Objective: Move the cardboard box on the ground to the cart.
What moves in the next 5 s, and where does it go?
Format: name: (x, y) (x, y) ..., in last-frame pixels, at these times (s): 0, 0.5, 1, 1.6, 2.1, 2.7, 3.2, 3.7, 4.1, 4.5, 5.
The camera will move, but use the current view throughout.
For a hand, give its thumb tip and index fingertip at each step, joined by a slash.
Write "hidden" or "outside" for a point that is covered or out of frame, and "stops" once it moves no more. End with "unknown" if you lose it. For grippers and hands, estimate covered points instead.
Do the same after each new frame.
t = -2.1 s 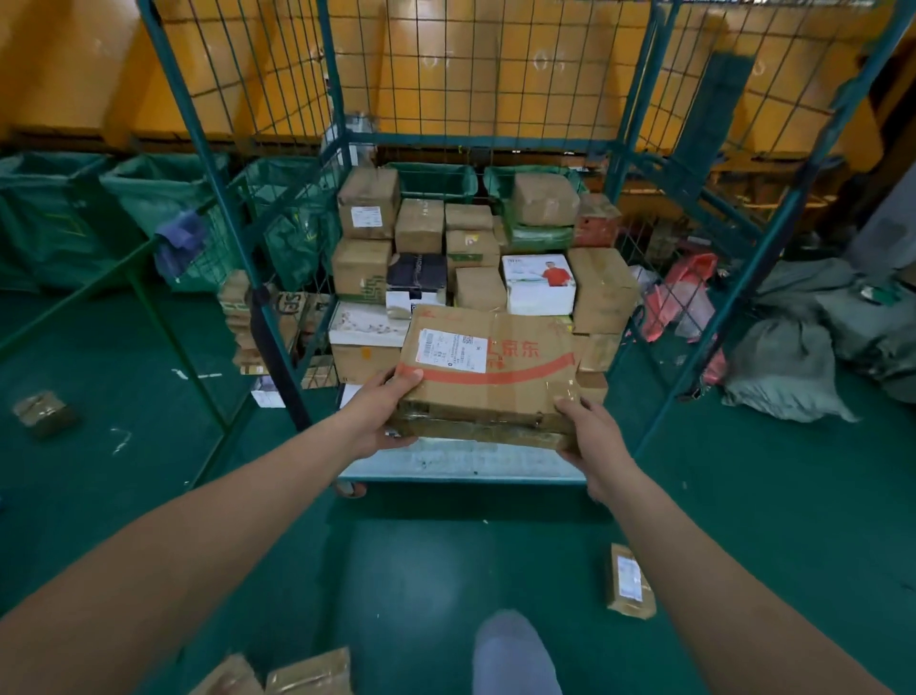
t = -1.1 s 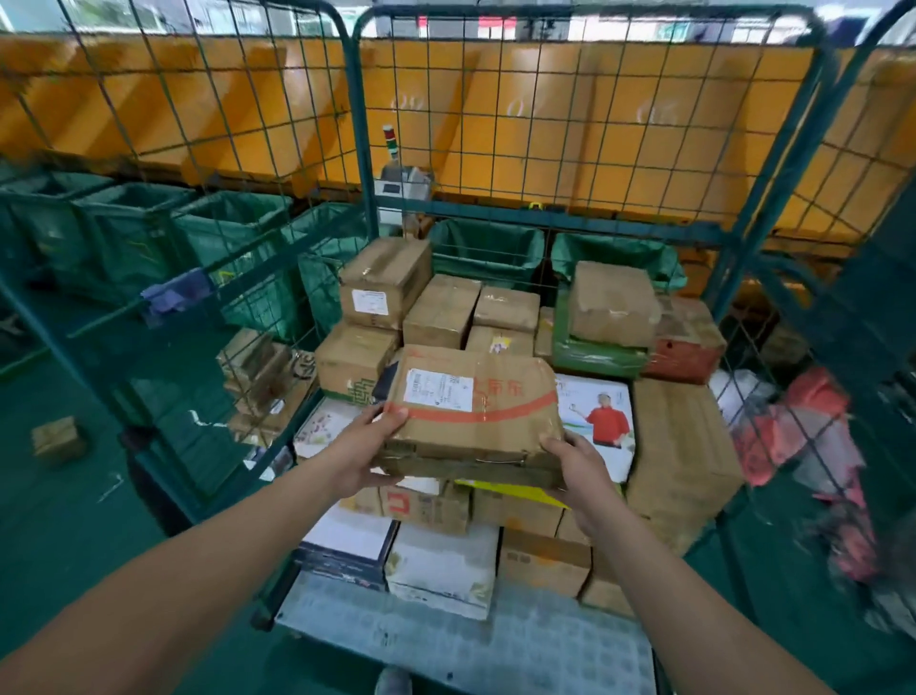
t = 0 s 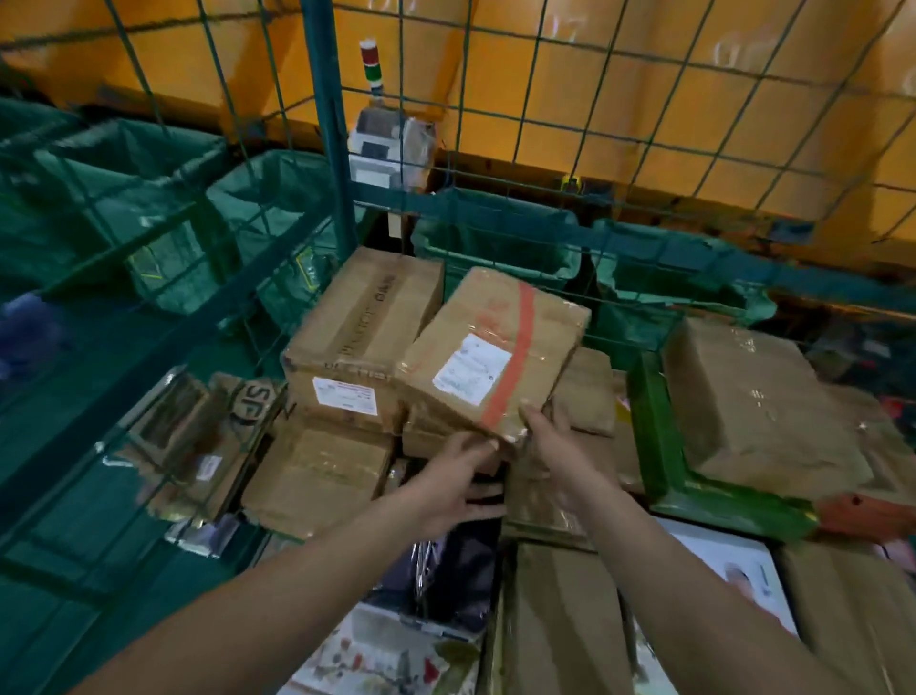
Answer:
cardboard box with red curved stripe: (494, 351) (475, 350) stops
left hand: (499, 444)/(496, 442) (455, 385)/(442, 381) (462, 398)/(452, 391) (660, 584)/(653, 580) outside unknown
right hand: (518, 402)/(539, 391) (501, 398)/(516, 378) (500, 416)/(523, 392) (679, 632)/(672, 607) outside unknown

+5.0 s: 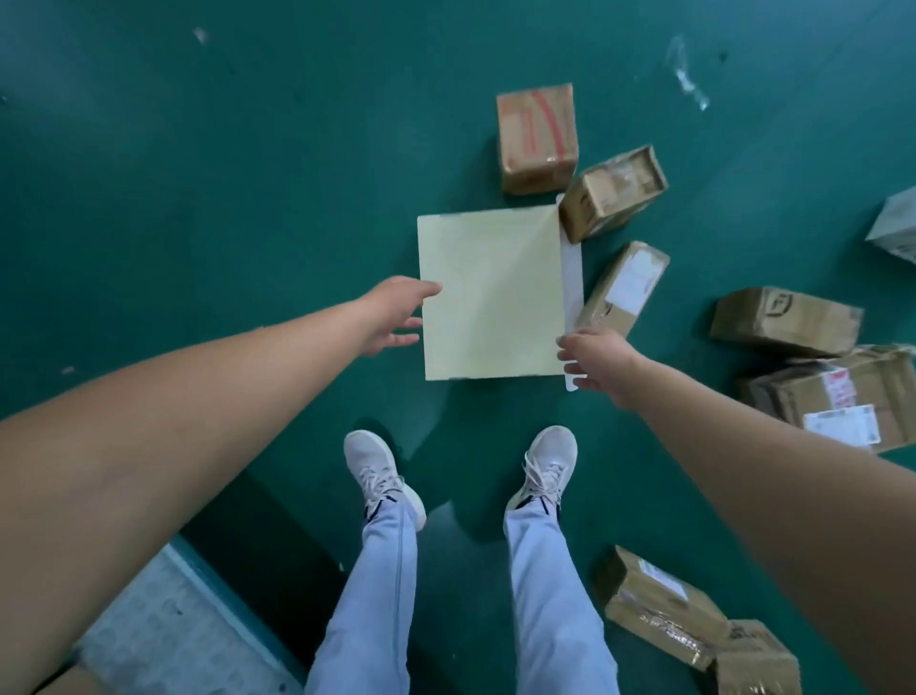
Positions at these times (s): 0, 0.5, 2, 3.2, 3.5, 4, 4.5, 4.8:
flat pale yellow box: (495, 294) (490, 296) outside hidden hidden hidden outside outside
left hand: (438, 286)/(431, 289) (436, 344)/(409, 339) outside unknown
right hand: (563, 341)/(560, 346) (545, 356)/(572, 345) outside unknown

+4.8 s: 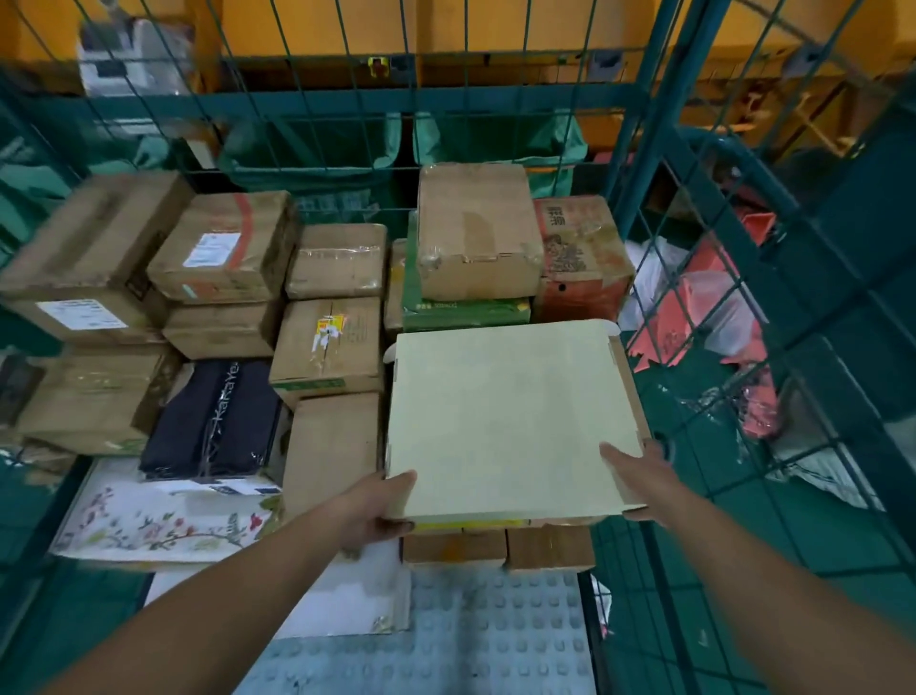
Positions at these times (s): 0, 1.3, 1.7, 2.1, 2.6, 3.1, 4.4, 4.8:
flat pale yellow box: (512, 421) hidden hidden (321, 484) (477, 453) (477, 311) (539, 203) (536, 198)

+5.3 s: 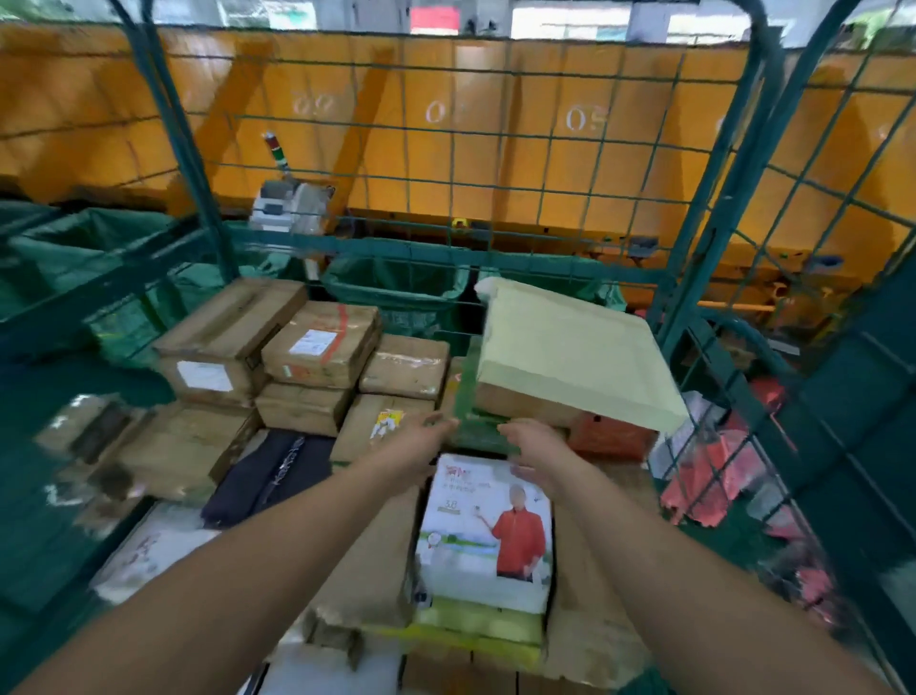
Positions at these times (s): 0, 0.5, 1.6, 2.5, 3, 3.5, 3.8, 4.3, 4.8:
left hand: (456, 426)/(450, 423) outside unknown
right hand: (499, 427)/(503, 427) outside unknown

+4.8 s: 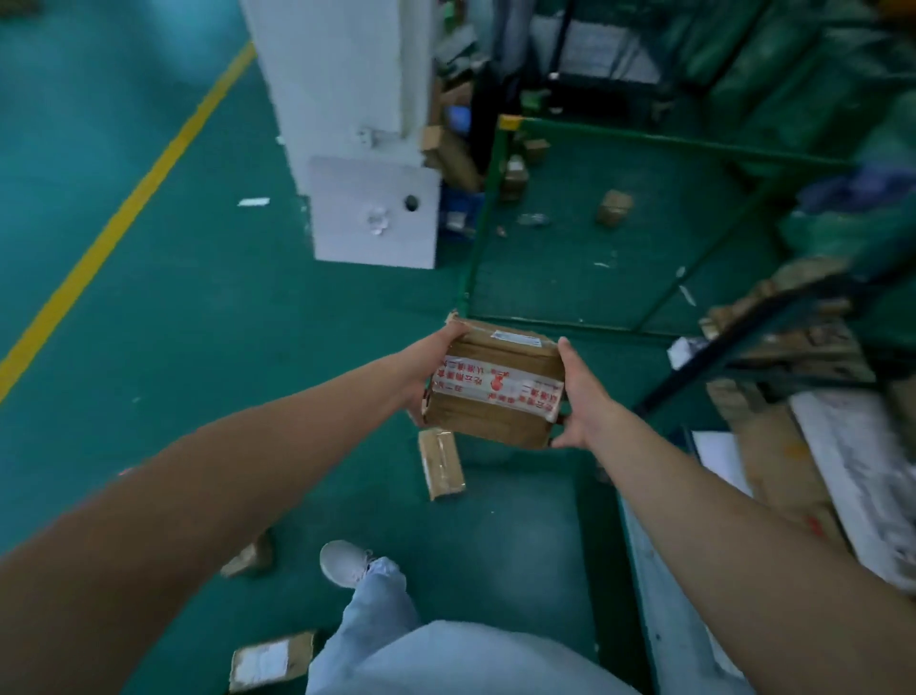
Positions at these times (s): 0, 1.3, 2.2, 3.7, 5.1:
cardboard box with red-and-white tape: (495, 384) outside outside outside hidden
left hand: (475, 325)/(474, 370) outside outside outside (553, 351)/(545, 353)
right hand: (559, 337)/(530, 378) outside outside outside (589, 364)/(582, 382)

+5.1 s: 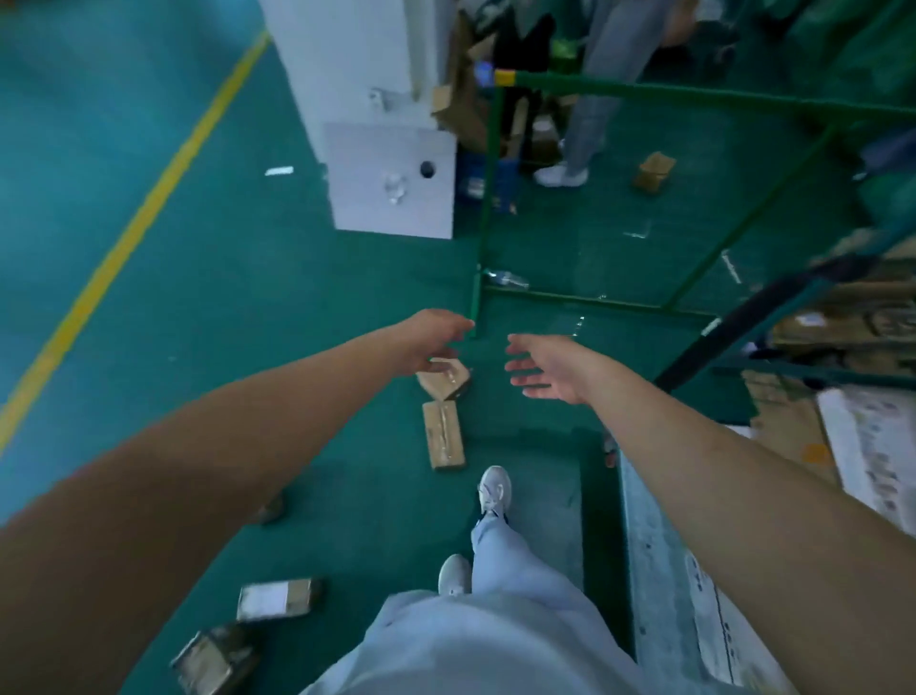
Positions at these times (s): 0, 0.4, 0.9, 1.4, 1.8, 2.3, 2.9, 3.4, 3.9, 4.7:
small cardboard box with black round logo: (269, 509) (269, 509) (269, 509) (269, 509) (269, 509) (269, 509) (260, 494) (200, 493) (72, 413) (404, 275)
left hand: (474, 327)/(470, 329) (367, 312)/(366, 319) (314, 326)/(315, 338) (135, 435)/(146, 445) outside/(17, 529) (93, 529)/(109, 539) (226, 506)/(241, 515) (144, 519)/(167, 527) outside (316, 256)/(327, 278)
right hand: (510, 341)/(506, 359) (423, 309)/(427, 327) (364, 320)/(369, 332) (199, 377)/(212, 388) (81, 441)/(102, 448) (148, 474)/(163, 473) (231, 476)/(237, 467) (156, 476)/(182, 473) (15, 378)/(38, 389) (404, 279)/(409, 303)

